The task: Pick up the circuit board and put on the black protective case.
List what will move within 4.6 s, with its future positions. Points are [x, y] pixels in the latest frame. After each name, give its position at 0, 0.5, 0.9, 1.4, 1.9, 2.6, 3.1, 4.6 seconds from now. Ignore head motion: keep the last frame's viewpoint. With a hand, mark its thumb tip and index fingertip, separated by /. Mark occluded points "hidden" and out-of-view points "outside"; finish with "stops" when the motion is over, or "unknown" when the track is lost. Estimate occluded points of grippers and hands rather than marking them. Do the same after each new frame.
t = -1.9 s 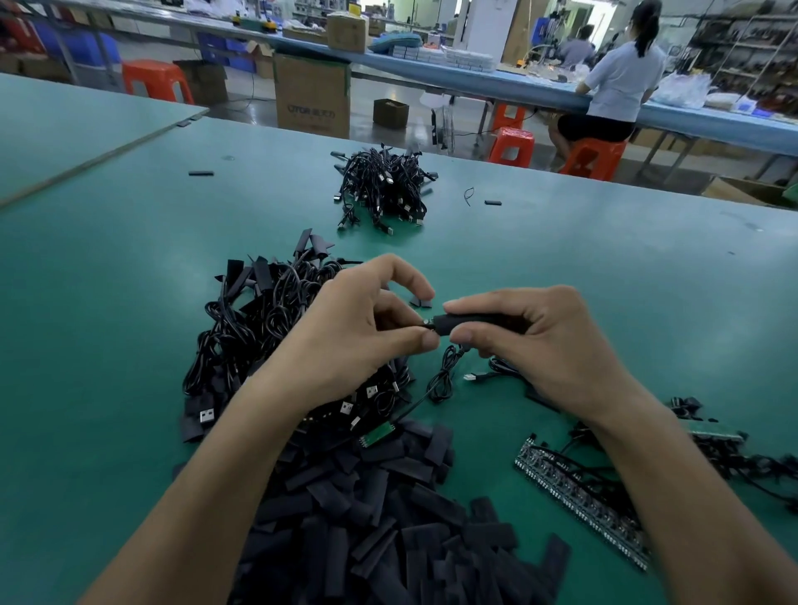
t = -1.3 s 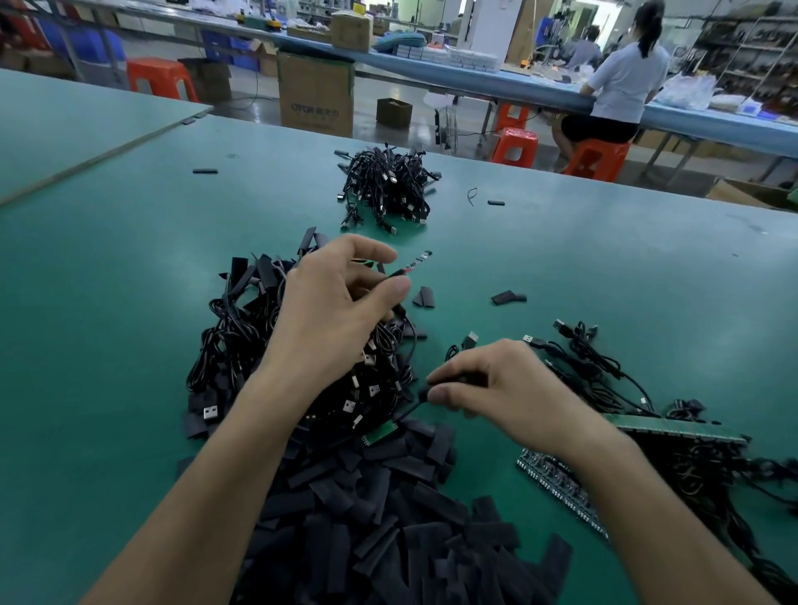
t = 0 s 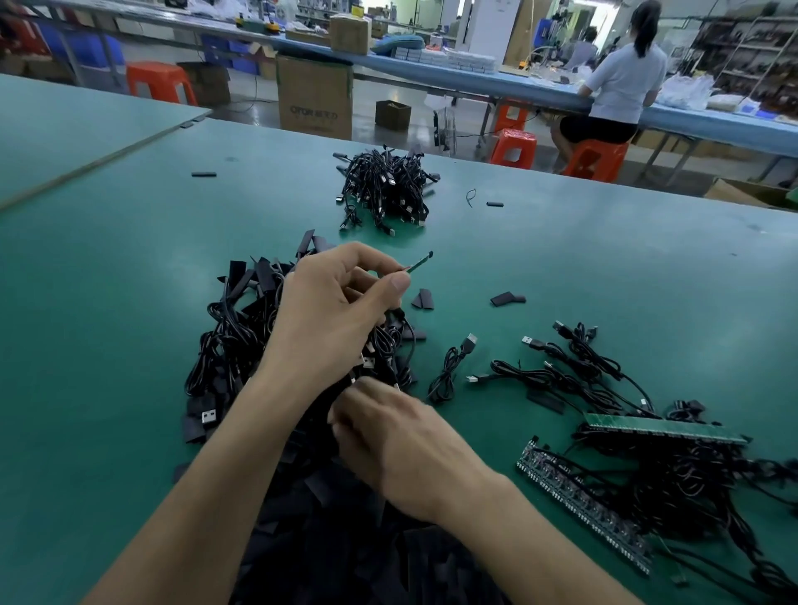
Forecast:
black USB cable with small circuit board: [401, 274] [405, 285] [414, 300] [417, 300] [417, 301] [413, 303] [422, 306] [425, 323]
black protective sleeve: [403, 385] [468, 307] [489, 299] [482, 300] [486, 300] [482, 308] [495, 302] [482, 324]
left hand: [405, 276]/[404, 276] [411, 290]/[408, 286] [420, 310]/[415, 298] [423, 313]/[418, 299] [423, 315]/[418, 301] [428, 317]/[418, 285] [434, 324]/[433, 295] [436, 323]/[428, 317]
right hand: [334, 422]/[332, 425] [464, 314]/[454, 281] [467, 300]/[467, 280] [474, 293]/[465, 278] [467, 303]/[477, 270] [455, 306]/[460, 279] [467, 296]/[472, 271] [457, 329]/[446, 311]

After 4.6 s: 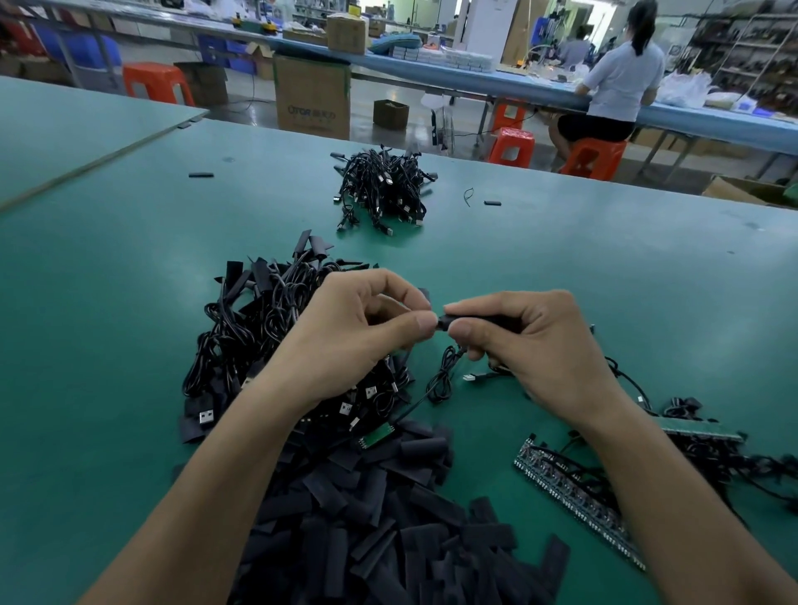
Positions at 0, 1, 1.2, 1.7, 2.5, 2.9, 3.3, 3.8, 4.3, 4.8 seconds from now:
black USB cable with small circuit board: [421, 322] [429, 317] [428, 326] [425, 328] [421, 317] [424, 316] [419, 320] [417, 321] [366, 276] hidden
black protective sleeve: [479, 323] [479, 312] [479, 317] [483, 323] [470, 288] [470, 285] [465, 283] [459, 272] [386, 241] hidden
left hand: [433, 322]/[425, 316] [437, 314]/[425, 340] [442, 319]/[434, 341] [440, 327]/[431, 352] [441, 306]/[444, 332] [448, 313]/[443, 315] [441, 311]/[449, 323] [449, 302]/[448, 323] [405, 274]/[392, 262] [356, 276]/[329, 241]
right hand: [454, 327]/[443, 310] [456, 308]/[452, 298] [448, 318]/[446, 298] [455, 318]/[448, 308] [469, 289]/[487, 251] [472, 279]/[494, 261] [467, 277]/[478, 253] [443, 278]/[461, 244] [485, 270]/[488, 241] [431, 380]/[435, 383]

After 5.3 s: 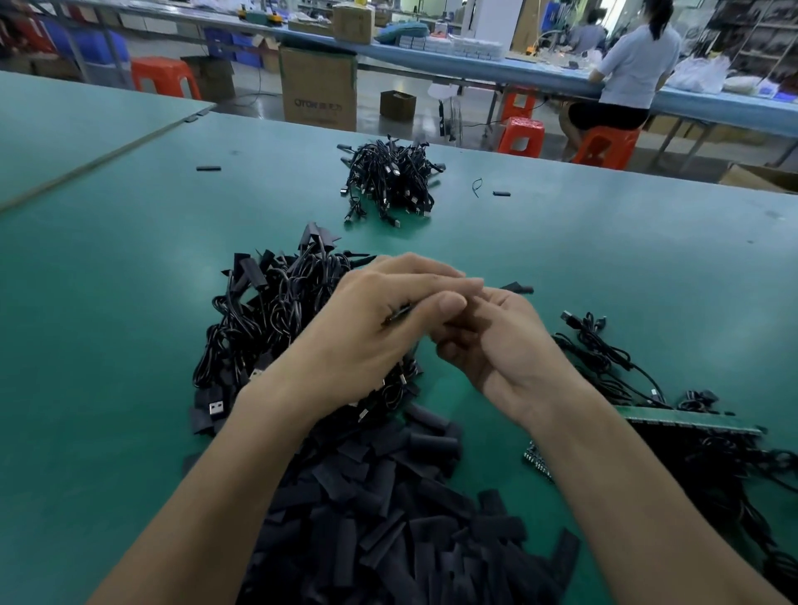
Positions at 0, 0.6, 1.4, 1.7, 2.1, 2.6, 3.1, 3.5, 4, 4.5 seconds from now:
black USB cable with green circuit board: [418, 312] [379, 282] [398, 287] [424, 307] [424, 309] [426, 309] [428, 313] [433, 313] [429, 310] [428, 319]
black protective sleeve: hidden hidden [465, 311] [497, 289] [503, 294] [493, 301] [490, 309] [492, 309] [487, 305] [490, 315]
left hand: [453, 292]/[475, 277] [379, 280]/[398, 255] [407, 276]/[424, 268] [433, 307]/[428, 296] [430, 301]/[438, 290] [430, 307]/[440, 300] [423, 304]/[435, 302] [426, 302]/[433, 303] [426, 299]/[432, 303] [426, 308]/[430, 311]
right hand: [431, 302]/[423, 301] [335, 503]/[347, 467] [459, 323]/[446, 295] [469, 293]/[475, 266] [475, 293]/[477, 275] [462, 307]/[461, 279] [462, 318]/[459, 291] [460, 316]/[458, 300] [458, 312]/[464, 287] [461, 323]/[455, 299]

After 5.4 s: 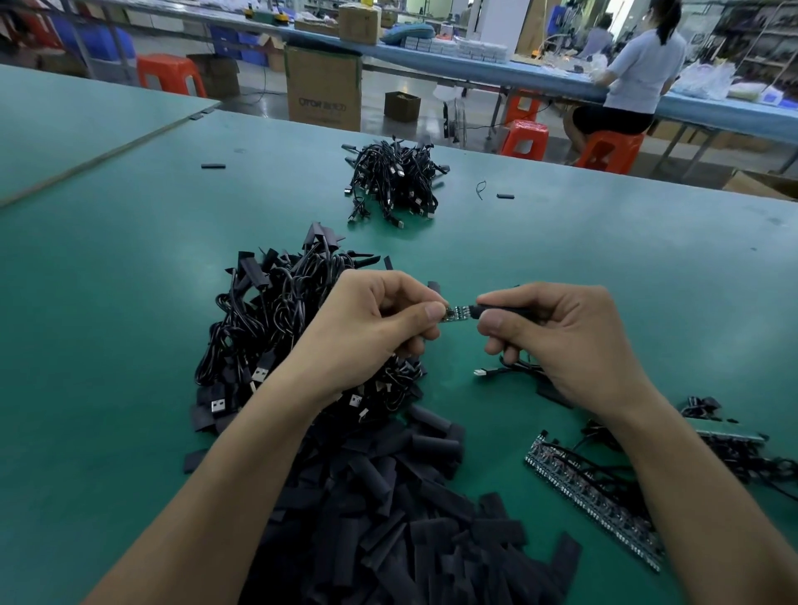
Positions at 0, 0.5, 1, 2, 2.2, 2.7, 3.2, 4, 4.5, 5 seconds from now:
black USB cable with green circuit board: [436, 318] [436, 308] [436, 308] [435, 315] [437, 310] [440, 327] [436, 319] [441, 317] [435, 314] [427, 301]
black protective sleeve: [501, 313] [497, 304] [494, 303] [485, 313] [485, 305] [490, 319] [483, 296] [483, 282] [475, 276] [467, 266]
left hand: [437, 309]/[440, 313] [431, 296]/[434, 302] [435, 299]/[438, 306] [447, 307]/[428, 311] [445, 306]/[428, 310] [448, 323]/[446, 332] [445, 313]/[448, 327] [464, 304]/[459, 321] [457, 291]/[455, 313] [449, 283]/[444, 308]
right hand: [481, 315]/[476, 300] [473, 301]/[480, 285] [467, 304]/[474, 283] [457, 316]/[452, 299] [464, 308]/[465, 294] [458, 322]/[453, 301] [479, 294]/[505, 243] [480, 279]/[504, 258] [474, 268]/[493, 260] [463, 266]/[488, 248]

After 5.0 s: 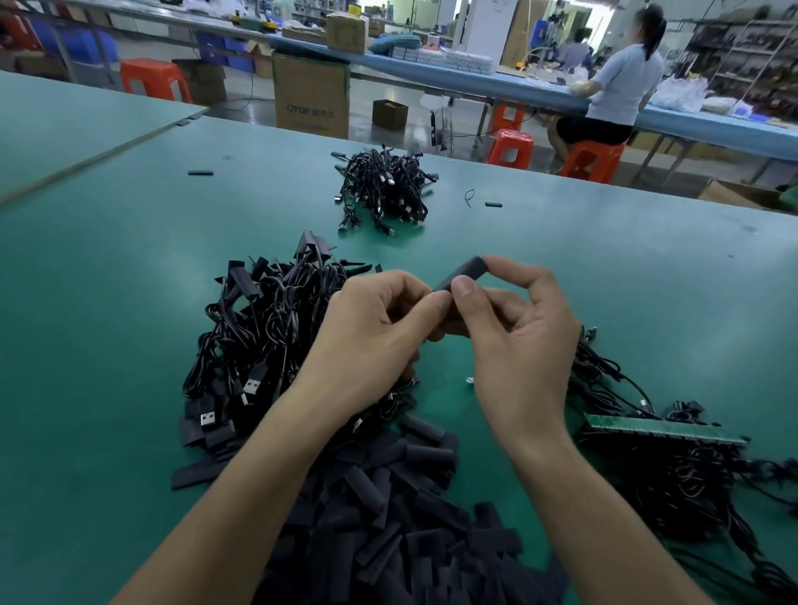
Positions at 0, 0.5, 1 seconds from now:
black USB cable with green circuit board: [421, 312] [446, 344] [307, 265]
black protective sleeve: [461, 277] [513, 242] [252, 202]
left hand: [443, 293]/[438, 319] [467, 363]/[450, 375] [343, 280]/[283, 240]
right hand: [457, 277]/[481, 259] [517, 239]/[535, 221] [446, 342]/[442, 329]

